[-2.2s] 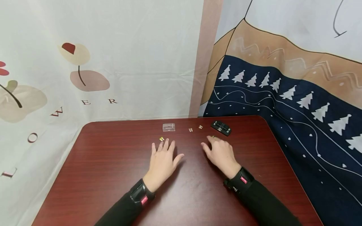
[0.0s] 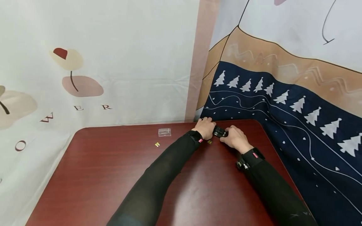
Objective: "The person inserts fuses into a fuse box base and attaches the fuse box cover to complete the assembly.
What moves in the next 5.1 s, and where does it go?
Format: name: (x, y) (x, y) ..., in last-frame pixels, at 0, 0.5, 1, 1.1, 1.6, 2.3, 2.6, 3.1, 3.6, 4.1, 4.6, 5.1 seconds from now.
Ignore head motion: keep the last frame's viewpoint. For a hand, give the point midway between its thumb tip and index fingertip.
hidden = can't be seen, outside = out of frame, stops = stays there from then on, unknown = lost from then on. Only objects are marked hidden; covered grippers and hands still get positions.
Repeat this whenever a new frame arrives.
black fuse box base: (219, 132) (218, 131) (211, 130) (206, 131) (190, 142) (184, 155) stops
left hand: (215, 130) (212, 128) (203, 130) (200, 131) (183, 144) (177, 156) stops
right hand: (225, 135) (225, 133) (219, 132) (216, 133) (198, 144) (192, 156) (192, 157) (195, 152) (213, 139) (211, 144) stops

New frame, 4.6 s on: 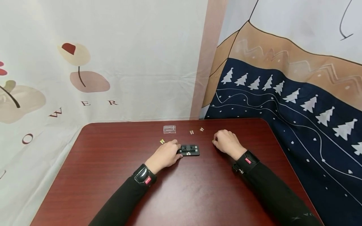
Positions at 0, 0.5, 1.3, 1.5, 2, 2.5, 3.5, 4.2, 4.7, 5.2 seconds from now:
small yellow blade fuse: (213, 141) (214, 140) (204, 139) (201, 140) (195, 143) (193, 145) hidden hidden (191, 143) (191, 143)
right hand: (215, 142) (216, 140) (205, 141) (202, 142) (196, 145) (195, 146) (193, 145) (193, 144) (196, 138) (203, 126)

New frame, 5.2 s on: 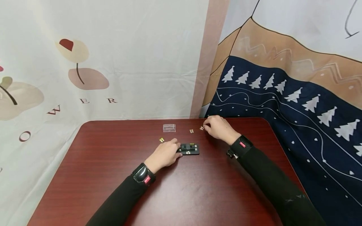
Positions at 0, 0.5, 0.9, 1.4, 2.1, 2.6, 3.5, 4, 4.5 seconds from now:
small amber blade fuse: (201, 128) (202, 129) (202, 128) (201, 129) (202, 129) (202, 128) (198, 137) (193, 145) (191, 147)
right hand: (204, 126) (203, 127) (202, 127) (202, 127) (203, 128) (203, 128) (198, 137) (194, 145) (193, 147)

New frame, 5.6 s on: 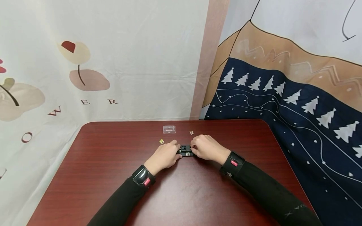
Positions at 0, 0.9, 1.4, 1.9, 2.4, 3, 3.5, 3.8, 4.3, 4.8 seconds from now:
right hand: (193, 151) (193, 151) (194, 150) (197, 147) (196, 133) (194, 129) (192, 131) stops

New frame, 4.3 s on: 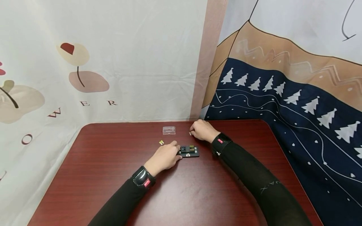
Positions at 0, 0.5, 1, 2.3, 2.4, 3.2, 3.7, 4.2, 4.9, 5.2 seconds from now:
small tan blade fuse: (191, 133) (190, 133) (191, 134) (185, 143) (185, 145) (182, 148) hidden hidden hidden (183, 149)
right hand: (191, 133) (191, 134) (192, 133) (186, 145) (186, 146) (184, 150) stops

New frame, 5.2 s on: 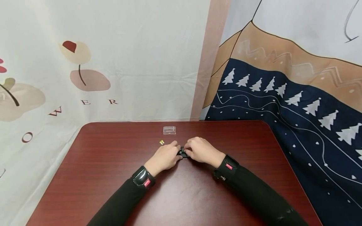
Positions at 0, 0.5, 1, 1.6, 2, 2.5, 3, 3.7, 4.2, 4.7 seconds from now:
left hand: (181, 155) (182, 156) (182, 155) (182, 155) (182, 156) (175, 148) (162, 141) stops
right hand: (185, 152) (191, 142) (195, 150) (195, 154) stops

